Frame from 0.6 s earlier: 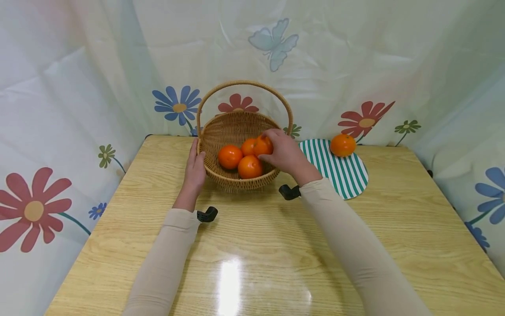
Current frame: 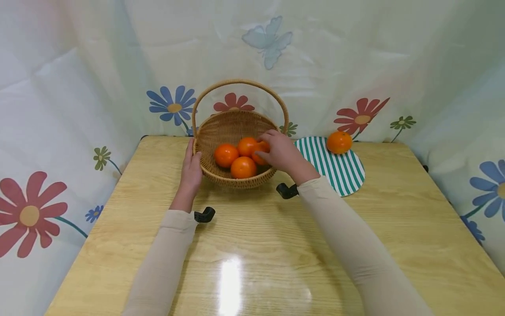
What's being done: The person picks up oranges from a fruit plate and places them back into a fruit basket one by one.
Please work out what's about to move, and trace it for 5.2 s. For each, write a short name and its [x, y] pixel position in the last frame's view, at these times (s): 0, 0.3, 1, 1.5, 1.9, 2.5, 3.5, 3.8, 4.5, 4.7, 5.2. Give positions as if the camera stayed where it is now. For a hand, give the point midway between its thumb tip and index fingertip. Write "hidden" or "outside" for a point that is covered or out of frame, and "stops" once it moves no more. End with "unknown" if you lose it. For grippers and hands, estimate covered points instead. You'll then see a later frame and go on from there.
orange: [339, 142] [339, 142] [339, 142] [339, 142] [339, 142] [339, 142] [338, 140] [338, 140] [334, 139] [333, 139] [326, 140]
right hand: [267, 149] [277, 146] [311, 139] [324, 137] [330, 137] [336, 136] [343, 139] [342, 139] [339, 138] [338, 138] [332, 137]

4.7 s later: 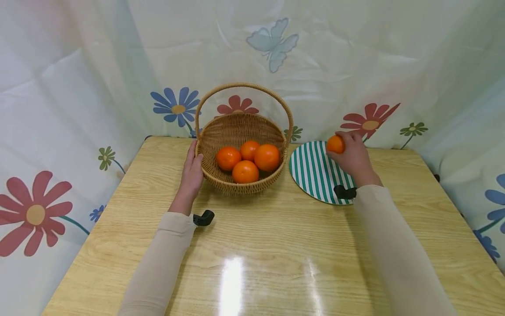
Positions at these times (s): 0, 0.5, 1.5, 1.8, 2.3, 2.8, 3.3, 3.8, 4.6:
orange: [339, 145] [332, 146] [322, 144] [317, 144] [298, 149] [273, 148] [257, 146] [250, 143] [242, 142]
right hand: [344, 143] [338, 142] [328, 142] [322, 140] [303, 145] [278, 145] [264, 144] [256, 143] [249, 142]

